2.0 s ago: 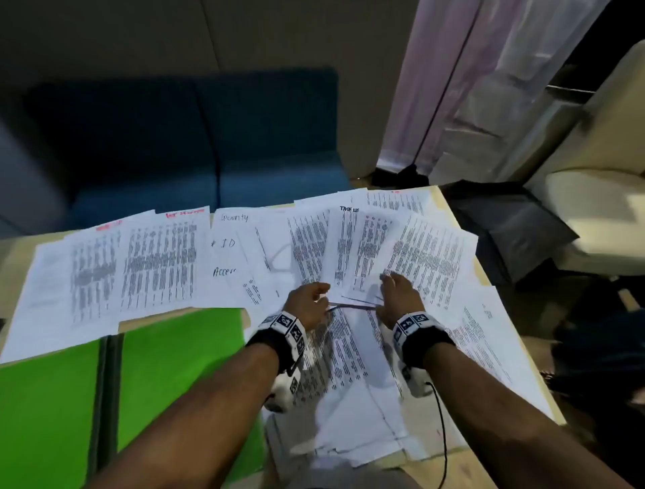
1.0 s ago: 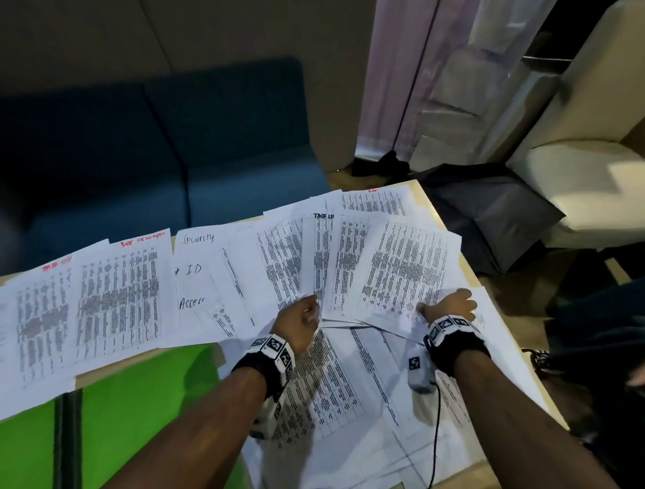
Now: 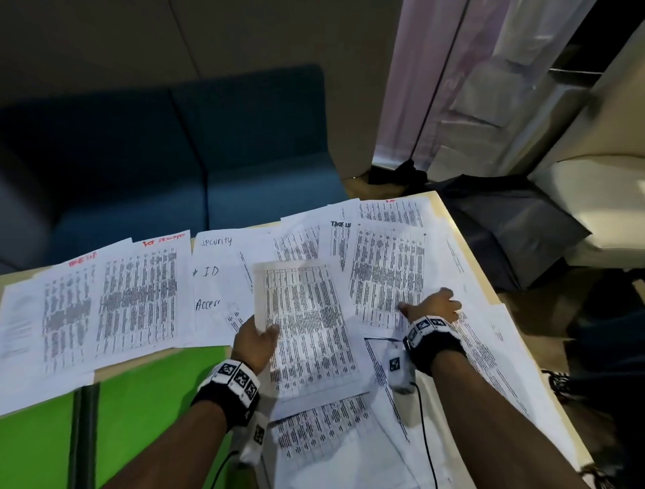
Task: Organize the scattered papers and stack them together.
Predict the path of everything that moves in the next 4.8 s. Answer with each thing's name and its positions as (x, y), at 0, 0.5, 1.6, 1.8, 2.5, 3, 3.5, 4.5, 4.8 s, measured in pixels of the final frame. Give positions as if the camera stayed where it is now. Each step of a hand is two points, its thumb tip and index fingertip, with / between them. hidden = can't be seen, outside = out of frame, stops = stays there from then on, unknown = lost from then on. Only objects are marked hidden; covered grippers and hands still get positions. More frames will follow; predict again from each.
stack of printed sheets: (307, 327) (296, 331) (299, 351) (295, 353) (287, 357) (300, 358) (299, 371) (266, 374) (257, 377)
printed table sheet: (388, 274) (400, 269) (299, 345) (296, 348) (290, 349) hidden hidden hidden hidden
sheet headed Task List in black: (339, 247) (339, 247) (358, 269) (371, 270) (396, 246) (308, 336) (312, 353) (266, 363) (258, 366)
printed table sheet: (298, 247) (298, 247) (298, 247) (298, 247) (298, 247) (298, 247) (298, 247) (308, 280) (327, 278)
left hand: (277, 323)/(273, 322) (266, 325)/(262, 322) (276, 343)/(236, 327) (270, 347)/(227, 327) (255, 346)/(238, 344) (245, 355)/(244, 347) (261, 365)/(245, 349) (231, 368)/(207, 355) (222, 376)/(205, 362)
right hand: (397, 305)/(442, 297) (448, 284)/(447, 299) (391, 288)/(409, 280) (408, 282)/(412, 284) (435, 267)/(449, 251) (357, 330)/(359, 336) (357, 349)/(358, 326) (354, 285)/(361, 271) (385, 274)/(385, 276)

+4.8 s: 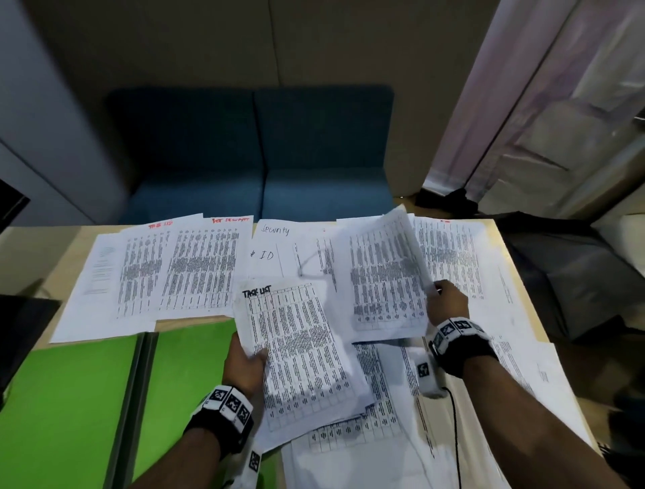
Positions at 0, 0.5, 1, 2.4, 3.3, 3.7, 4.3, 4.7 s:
stack of printed sheets: (300, 355) (283, 360) (281, 365) (281, 365) (285, 360) (286, 358) (286, 357) (276, 366)
sheet headed Task List in black: (298, 348) (281, 353) (279, 358) (279, 358) hidden hidden hidden hidden
printed table sheet: (383, 276) (358, 279) (346, 277) (329, 254) (266, 340) (273, 340) (274, 342) (246, 352)
printed table sheet: hidden hidden hidden hidden hidden hidden (367, 257) (336, 296)
left hand: (266, 349)/(252, 334) (247, 360)/(231, 342) (244, 364)/(223, 348) (241, 358)/(231, 348) (253, 355)/(240, 346) (244, 356)/(234, 344) (242, 359)/(230, 343) (249, 347)/(235, 350)
right hand: (432, 288)/(432, 290) (390, 294)/(412, 290) (367, 307)/(395, 291) (386, 269)/(391, 265) (324, 340)/(330, 321) (368, 309)/(399, 287) (411, 281)/(411, 277) (379, 315)/(384, 309)

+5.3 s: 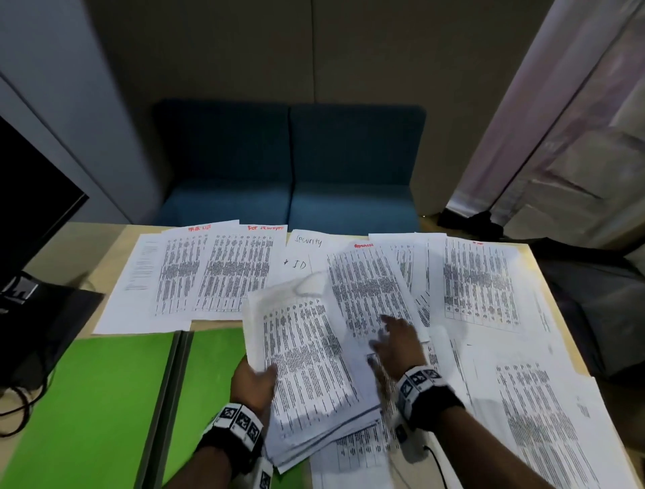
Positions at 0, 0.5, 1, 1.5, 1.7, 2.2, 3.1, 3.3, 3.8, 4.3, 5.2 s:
stack of printed sheets: (308, 368) (306, 368) (305, 370) (293, 368) (291, 376) (294, 393) (290, 400) (291, 402) (290, 400) (305, 385) (303, 397)
printed table sheet: (305, 358) (304, 359) (303, 361) (291, 361) (289, 370) (292, 388) (288, 393) (289, 395) hidden hidden hidden
printed sheet with red heading: (368, 292) (368, 293) (372, 288) (385, 368) (377, 377) (371, 380) (395, 352) (422, 304) (312, 372) (308, 373) (302, 382)
printed table sheet: hidden hidden hidden hidden hidden hidden hidden hidden (392, 354) (392, 354) (380, 388)
left hand: (274, 366)/(265, 367) (272, 364)/(260, 362) (270, 364)/(259, 357) (258, 369)/(254, 359) (257, 374)/(252, 366) (259, 391)/(251, 379) (256, 398)/(241, 379) (256, 401)/(242, 379) (270, 396)/(258, 373) (290, 390)/(281, 370) (277, 397)/(262, 397)
right hand: (370, 344)/(381, 318) (392, 320)/(422, 303) (406, 307)/(415, 298) (427, 409)/(435, 384) (383, 428)/(420, 387) (393, 419)/(411, 377) (443, 353)/(443, 348) (460, 325)/(463, 312) (346, 374)/(351, 359) (344, 364)/(366, 349) (397, 398)/(423, 377)

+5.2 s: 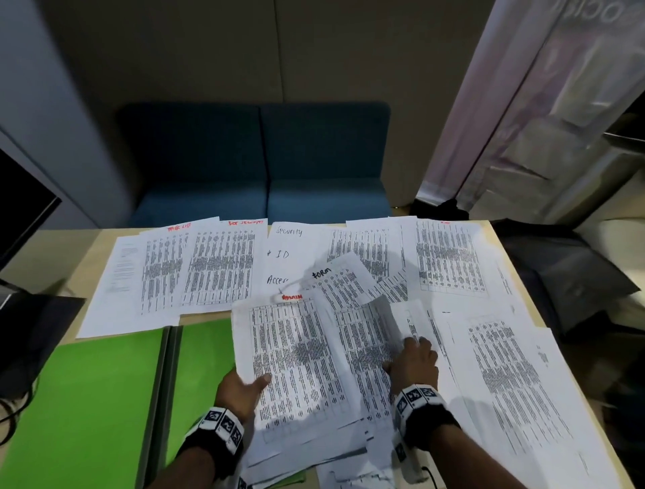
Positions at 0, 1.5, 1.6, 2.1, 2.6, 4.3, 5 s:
stack of printed sheets: (296, 373) (308, 365) (309, 366) (305, 367) (302, 374) (318, 368) (320, 374)
printed table sheet: (367, 358) (329, 344) (326, 345) (306, 346) (299, 354) hidden hidden
printed table sheet: hidden (410, 337) (410, 337) (410, 337) (388, 374) (334, 352) (320, 362)
left hand: (271, 375)/(257, 378) (279, 367)/(272, 358) (278, 364)/(273, 360) (279, 366)/(272, 358) (272, 372)/(260, 364) (280, 368)/(276, 368) (296, 372)/(280, 364)
right hand: (383, 365)/(404, 344) (361, 324)/(369, 326) (358, 330)/(367, 326) (358, 333)/(370, 329) (395, 357)/(436, 342) (361, 339)/(380, 326) (402, 338)/(413, 329)

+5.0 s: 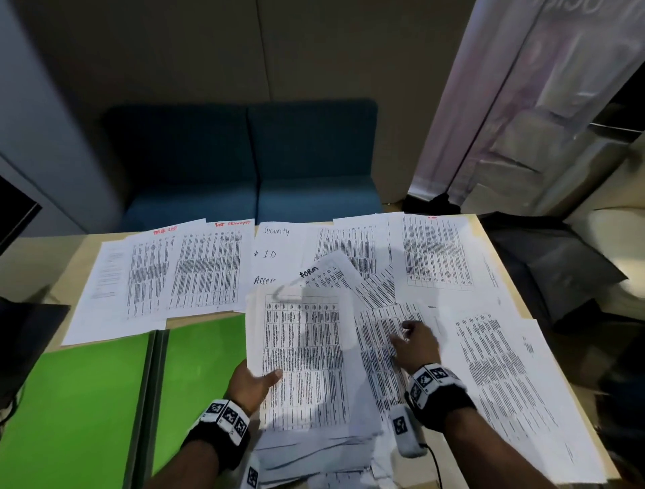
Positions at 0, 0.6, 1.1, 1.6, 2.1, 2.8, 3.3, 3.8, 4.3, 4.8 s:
printed table sheet: (385, 353) (397, 365) (402, 363) (394, 362) (427, 308) (313, 354) (318, 361) (322, 359) stops
printed table sheet: hidden hidden hidden hidden (427, 426) (427, 426) (401, 381) (409, 385) (444, 389) (461, 388)
right hand: (389, 334)/(400, 325) (405, 362)/(438, 342) (414, 367)/(446, 349) (428, 353)/(435, 350) (463, 291)/(463, 292) (342, 350)/(353, 325) (418, 348)/(455, 328) (441, 353)/(448, 335) (481, 359)/(521, 346) (482, 350)/(528, 350)

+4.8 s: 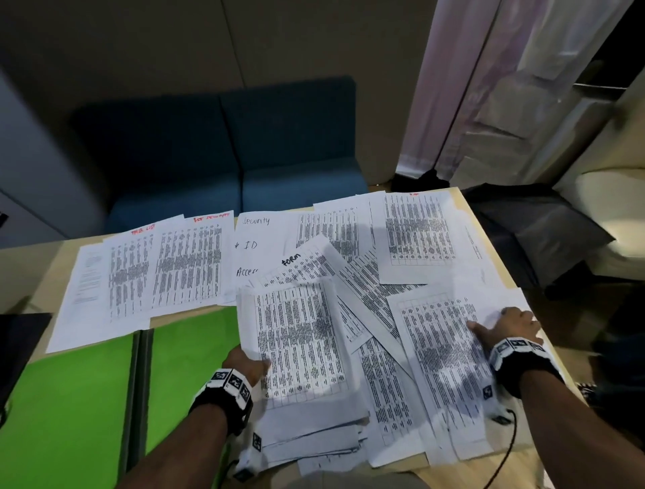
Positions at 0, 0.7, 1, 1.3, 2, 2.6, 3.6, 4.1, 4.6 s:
printed table sheet: (445, 361) (456, 335) (427, 310) (364, 328) (300, 362) stops
printed table sheet: (474, 335) (468, 327) (432, 305) (363, 320) hidden hidden hidden hidden hidden
printed sheet with small red mark: (418, 233) (418, 233) (418, 233) (418, 233) (418, 233) (414, 228) (395, 278) (388, 295) (388, 299)
right hand: (467, 322)/(512, 318) (500, 304)/(497, 296) (472, 269)/(465, 261) (401, 285)/(406, 276) (353, 309)/(352, 301) (380, 278)/(398, 258) (368, 357)/(378, 354) (403, 299)/(432, 275) (405, 296)/(423, 259)

